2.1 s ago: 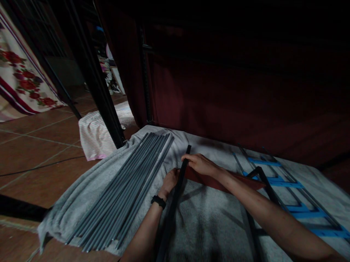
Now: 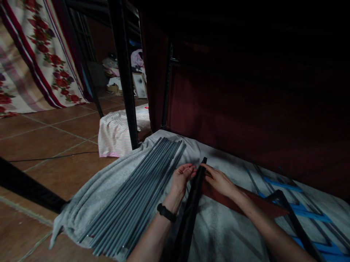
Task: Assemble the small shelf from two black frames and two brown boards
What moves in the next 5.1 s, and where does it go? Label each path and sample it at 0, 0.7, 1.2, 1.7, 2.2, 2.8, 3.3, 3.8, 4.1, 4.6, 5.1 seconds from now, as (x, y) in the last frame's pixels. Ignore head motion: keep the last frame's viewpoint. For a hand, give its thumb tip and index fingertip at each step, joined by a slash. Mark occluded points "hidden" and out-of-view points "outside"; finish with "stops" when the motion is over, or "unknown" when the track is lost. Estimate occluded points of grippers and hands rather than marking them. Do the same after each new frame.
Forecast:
left hand: (194, 169)/(192, 166) (198, 170)/(195, 168) (201, 170)/(201, 168) (202, 170)/(204, 168) (201, 171)/(203, 168) (202, 170)/(201, 170) (201, 169)/(200, 169) (203, 170)/(201, 173) stops
right hand: (207, 177)/(200, 164) (206, 177)/(199, 164) (206, 176)/(204, 166) (207, 177)/(203, 173) stops

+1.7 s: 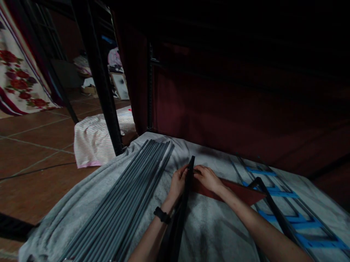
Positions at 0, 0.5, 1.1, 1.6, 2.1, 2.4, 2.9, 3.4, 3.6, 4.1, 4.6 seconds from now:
left hand: (189, 169)/(192, 166) (188, 169)/(191, 167) (189, 168)/(189, 169) (188, 167)/(187, 168) (190, 168)/(188, 172) (189, 167)/(188, 172) (190, 169)/(189, 173) (189, 168)/(188, 171) (190, 169)/(189, 171) (189, 168)/(188, 169) (189, 170)/(189, 173)
right hand: (195, 175)/(191, 172) (195, 174)/(191, 172) (195, 174)/(191, 172) (195, 174)/(191, 172) (195, 173)/(191, 172) (195, 174)/(191, 173) (196, 174)/(191, 172) (195, 174)/(191, 172) (195, 174)/(191, 172) (196, 174)/(191, 173) (205, 177)/(200, 167)

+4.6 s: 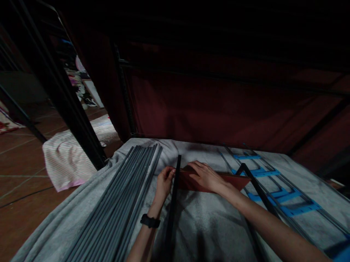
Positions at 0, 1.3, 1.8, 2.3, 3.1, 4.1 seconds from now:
small shelf with black frames and brown boards: (208, 208) (217, 207) (217, 208) (212, 210) (243, 219) (306, 241)
left hand: (176, 171)/(176, 174) (179, 169)/(182, 169) (180, 169)/(183, 170) unknown
right hand: (192, 175)/(186, 166) (256, 174)/(256, 181) (253, 174)/(254, 180) (251, 172)/(249, 178) (293, 158)/(292, 166) outside

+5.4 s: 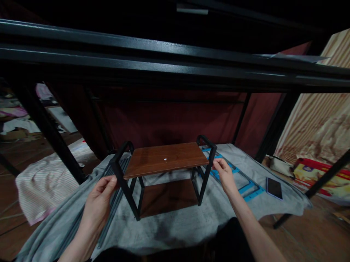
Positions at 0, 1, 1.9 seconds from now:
left hand: (119, 178)/(118, 179) (114, 179)/(117, 177) (132, 195)/(130, 188)
right hand: (214, 161)/(213, 163) (217, 162)/(213, 161) (205, 181)/(204, 170)

